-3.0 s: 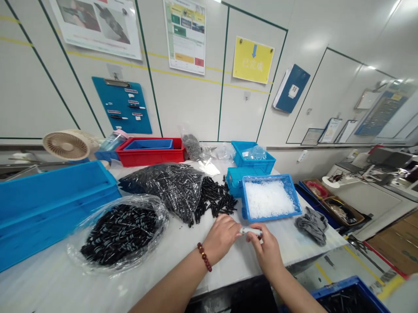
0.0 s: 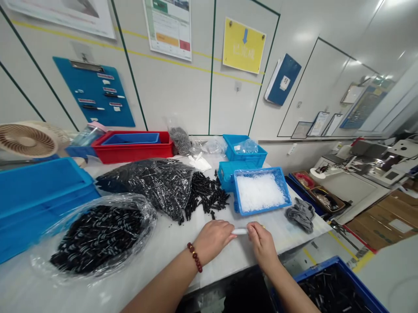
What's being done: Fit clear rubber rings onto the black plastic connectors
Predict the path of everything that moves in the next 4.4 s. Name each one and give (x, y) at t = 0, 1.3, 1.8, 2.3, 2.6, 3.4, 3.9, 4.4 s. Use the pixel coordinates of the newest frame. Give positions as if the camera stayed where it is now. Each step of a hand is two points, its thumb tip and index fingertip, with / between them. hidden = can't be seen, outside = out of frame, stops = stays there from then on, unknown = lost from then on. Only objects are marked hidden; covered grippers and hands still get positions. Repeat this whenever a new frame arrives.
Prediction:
white pen-shaped ring applicator: (240, 231) (261, 204) (268, 199) (265, 205) (251, 223) (243, 226) (270, 197) (262, 195)
left hand: (236, 236)/(231, 236) (227, 220)/(231, 208) (227, 220)/(231, 209) (224, 215)/(227, 207) (228, 219)/(227, 220) (235, 232)/(234, 219) (226, 219)/(231, 205) (226, 219)/(231, 205)
right hand: (249, 226)/(244, 233) (267, 205)/(265, 204) (277, 200)/(273, 202) (275, 207)/(270, 207) (262, 220)/(259, 222) (251, 223)/(248, 226) (280, 199)/(276, 201) (267, 194)/(264, 195)

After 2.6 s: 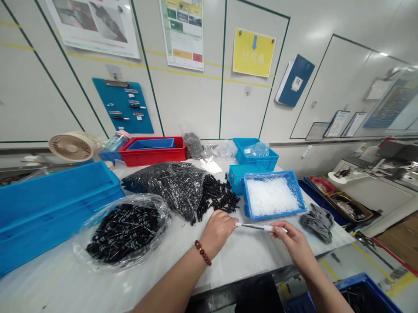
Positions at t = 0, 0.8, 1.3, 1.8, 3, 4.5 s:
white pen-shaped ring applicator: (263, 228) (254, 231) (282, 202) (273, 200) (278, 196) (282, 198)
left hand: (239, 223)/(238, 224) (246, 236)/(244, 223) (237, 222)/(242, 208) (237, 222)/(242, 208) (237, 222)/(241, 210) (233, 218)/(236, 208)
right hand: (274, 225)/(271, 227) (262, 228)/(259, 231) (294, 204)/(290, 207) (279, 199)/(276, 200) (287, 195)/(284, 199) (295, 202)/(291, 202)

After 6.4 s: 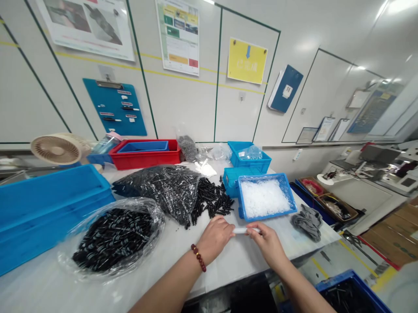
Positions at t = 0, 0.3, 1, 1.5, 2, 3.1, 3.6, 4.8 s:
white pen-shaped ring applicator: (243, 230) (254, 221) (280, 205) (281, 204) (282, 211) (279, 198) (267, 195) (269, 201)
left hand: (236, 231)/(233, 232) (236, 230)/(236, 213) (230, 223)/(233, 209) (230, 223)/(233, 210) stops
right hand: (249, 227)/(246, 230) (265, 219)/(261, 221) (289, 206)/(286, 206) (289, 204)/(286, 205) (290, 211)/(287, 211) (290, 197)/(287, 199) (270, 192)/(267, 193) (280, 201)/(277, 203)

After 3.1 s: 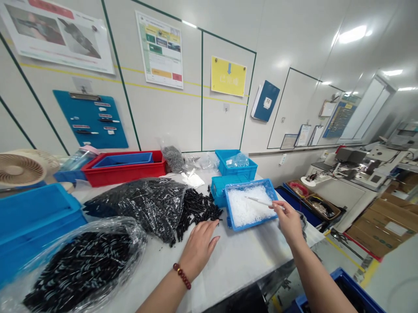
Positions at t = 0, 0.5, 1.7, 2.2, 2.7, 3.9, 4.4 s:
white pen-shaped ring applicator: (264, 203) (253, 202) (255, 208) (254, 210) (253, 209) (229, 237) (233, 236)
left hand: (217, 235)/(219, 222) (217, 235)/(220, 222) (216, 235)/(220, 223) (216, 235)/(220, 223) (216, 235)/(219, 223) (223, 240)/(219, 243) (222, 240)/(221, 244)
right hand: (274, 202)/(271, 204) (255, 198)/(253, 200) (264, 207)/(262, 209) (261, 207)/(260, 211) (261, 206)/(259, 210) (236, 232)/(235, 236) (237, 232)/(235, 232)

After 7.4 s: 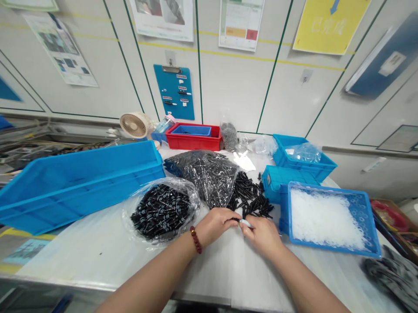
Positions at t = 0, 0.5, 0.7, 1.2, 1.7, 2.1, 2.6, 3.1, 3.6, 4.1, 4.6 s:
white pen-shaped ring applicator: (246, 223) (246, 221) (246, 221) (249, 221) (253, 210) (251, 211) (250, 211) (249, 217) (247, 219) (247, 224) (246, 218)
black plastic connector: hidden hidden hidden hidden hidden hidden (227, 210) (230, 211) (235, 216) (235, 222) (234, 214)
left hand: (238, 220)/(242, 220) (236, 217)/(241, 218) (236, 218)/(241, 219) (235, 218)/(239, 219) (229, 215)/(226, 214) (230, 219)/(232, 218) (232, 212)/(236, 215) (234, 210)/(239, 211) (235, 218)/(243, 215) (235, 222)/(244, 219) (233, 216)/(237, 215)
right hand: (243, 223)/(247, 230) (244, 222)/(247, 230) (245, 223)/(248, 231) (244, 220)/(250, 229) (249, 210)/(252, 220) (250, 212)/(249, 218) (251, 214)/(251, 222) (248, 217)/(250, 226) (246, 222)/(247, 228) (242, 223)/(247, 230) (247, 222)/(247, 228)

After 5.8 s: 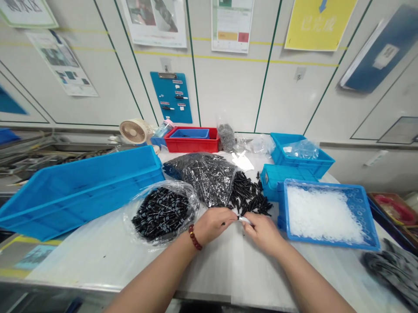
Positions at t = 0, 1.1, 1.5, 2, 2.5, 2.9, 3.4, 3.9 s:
white pen-shaped ring applicator: (245, 220) (244, 220) (246, 221) (247, 221) (250, 215) (250, 213) (249, 213) (248, 216)
black plastic connector: (234, 218) (234, 216) (234, 217) (233, 217) (231, 214) (227, 210) hidden hidden
left hand: (235, 218)/(237, 222) (234, 217)/(238, 216) (234, 218)/(239, 217) (234, 219)/(238, 218) (232, 215)/(237, 214) (232, 214)/(228, 208) (228, 216)/(230, 219) (230, 211)/(233, 212)
right hand: (245, 222)/(247, 229) (245, 222)/(245, 228) (243, 222)/(247, 230) (241, 221)/(248, 230) (246, 213)/(251, 223) (246, 212)/(250, 222) (248, 214)/(249, 221) (247, 217)/(248, 225)

